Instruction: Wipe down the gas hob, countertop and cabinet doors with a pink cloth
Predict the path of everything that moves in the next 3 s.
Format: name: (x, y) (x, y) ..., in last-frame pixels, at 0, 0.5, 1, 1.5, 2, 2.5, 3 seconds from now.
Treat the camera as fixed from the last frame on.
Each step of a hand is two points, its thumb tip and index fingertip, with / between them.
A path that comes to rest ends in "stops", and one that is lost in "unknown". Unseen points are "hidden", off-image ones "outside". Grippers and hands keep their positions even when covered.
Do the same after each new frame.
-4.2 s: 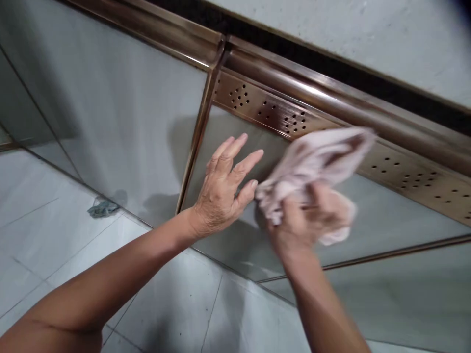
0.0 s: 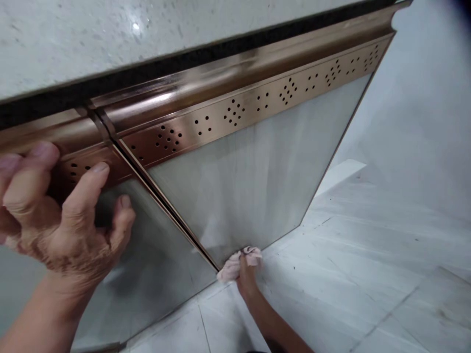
pink cloth: hidden (265, 211) (235, 230) (192, 257) (173, 216) outside outside

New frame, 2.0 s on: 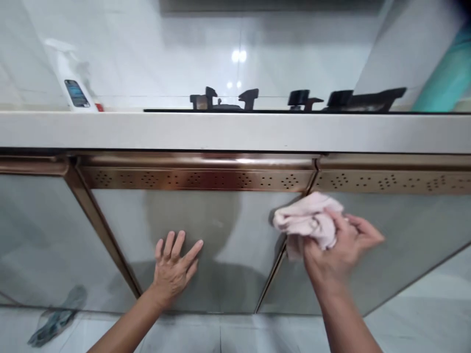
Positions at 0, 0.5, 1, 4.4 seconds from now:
pink cloth: (308, 222) (200, 324) (261, 187) (334, 182)
left hand: (193, 257)/(201, 244) (170, 250)/(177, 240) (156, 236)/(159, 222) (139, 238)/(125, 213)
right hand: (306, 229)/(323, 212) (210, 310)/(201, 302) (250, 192)/(269, 169) (313, 185)/(332, 175)

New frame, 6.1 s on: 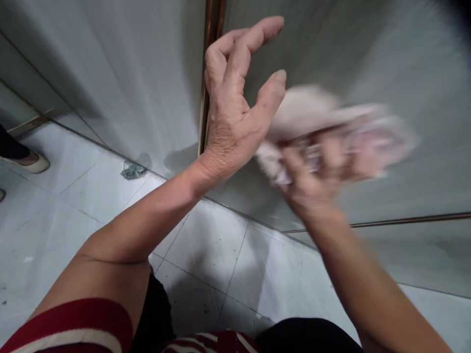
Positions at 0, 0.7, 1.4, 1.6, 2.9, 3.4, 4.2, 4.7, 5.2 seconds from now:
pink cloth: (364, 179) (419, 188) hidden hidden hidden hidden (338, 216) (314, 223) (295, 228)
left hand: (278, 84)/(286, 31) (308, 186)/(364, 176) unknown

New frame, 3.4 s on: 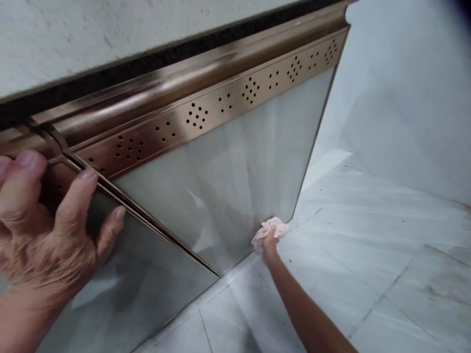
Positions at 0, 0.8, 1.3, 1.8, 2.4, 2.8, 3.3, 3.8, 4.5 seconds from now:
pink cloth: hidden (195, 269) (200, 284) (204, 298) (199, 290) (202, 247) outside outside outside

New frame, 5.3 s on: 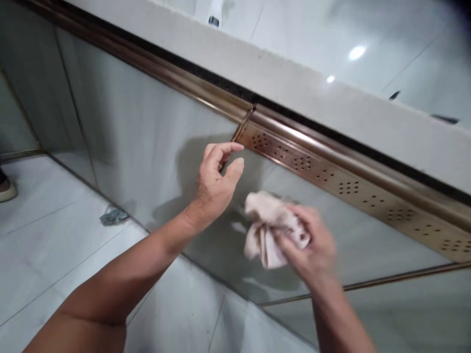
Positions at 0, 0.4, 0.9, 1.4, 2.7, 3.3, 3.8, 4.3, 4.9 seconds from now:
pink cloth: (272, 227) (241, 219) (248, 304) (220, 250) hidden hidden hidden hidden (306, 108)
left hand: (238, 162)/(240, 153) (240, 160)/(245, 155) (245, 179)/(250, 174) (261, 188)/(265, 182) unknown
right hand: (275, 229)/(279, 207) (210, 225)/(201, 217) (240, 303)/(236, 300) (220, 261)/(216, 256) (463, 189)/outside unknown

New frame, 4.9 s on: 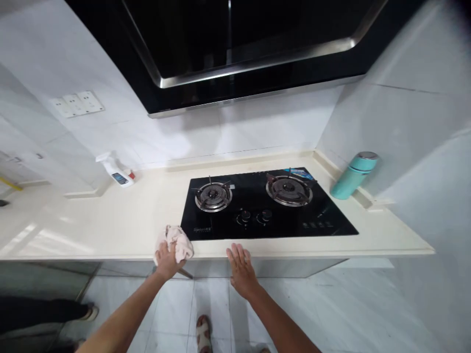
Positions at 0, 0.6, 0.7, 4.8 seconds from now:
pink cloth: (176, 243) (207, 238) (211, 244) hidden
left hand: (182, 261)/(173, 244) (210, 263)/(212, 245) (200, 265)/(204, 245) (206, 241)/(206, 234)
right hand: (236, 273)/(226, 250) (199, 258)/(203, 241) (194, 261)/(198, 242) unknown

